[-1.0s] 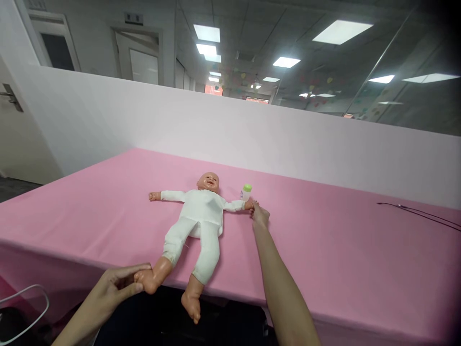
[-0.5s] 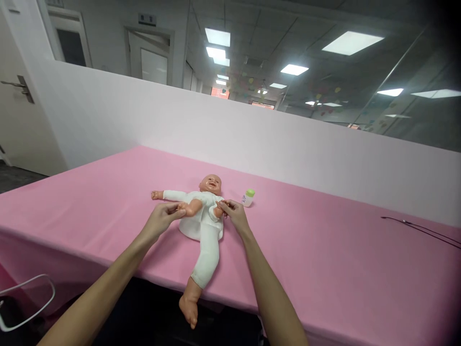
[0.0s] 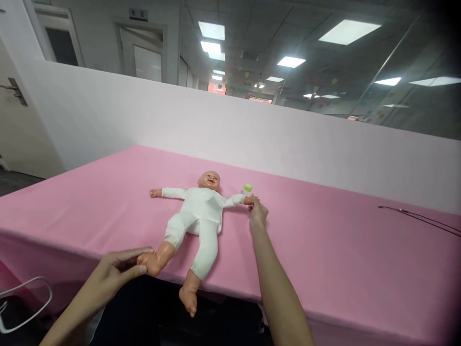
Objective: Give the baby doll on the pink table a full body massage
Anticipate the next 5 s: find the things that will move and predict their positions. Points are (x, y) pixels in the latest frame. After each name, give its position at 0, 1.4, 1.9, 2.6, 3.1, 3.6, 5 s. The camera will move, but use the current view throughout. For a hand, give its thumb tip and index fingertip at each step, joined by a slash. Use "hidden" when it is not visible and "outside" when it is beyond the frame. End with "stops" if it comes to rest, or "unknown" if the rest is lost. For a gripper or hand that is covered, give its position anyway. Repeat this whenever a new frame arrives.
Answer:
right hand: (253, 193)/(252, 201) (246, 188)/(245, 195) (225, 194)/(228, 201) (243, 190)/(242, 195) (236, 190)/(236, 196) (253, 203)/(253, 206) (236, 285)/(243, 263)

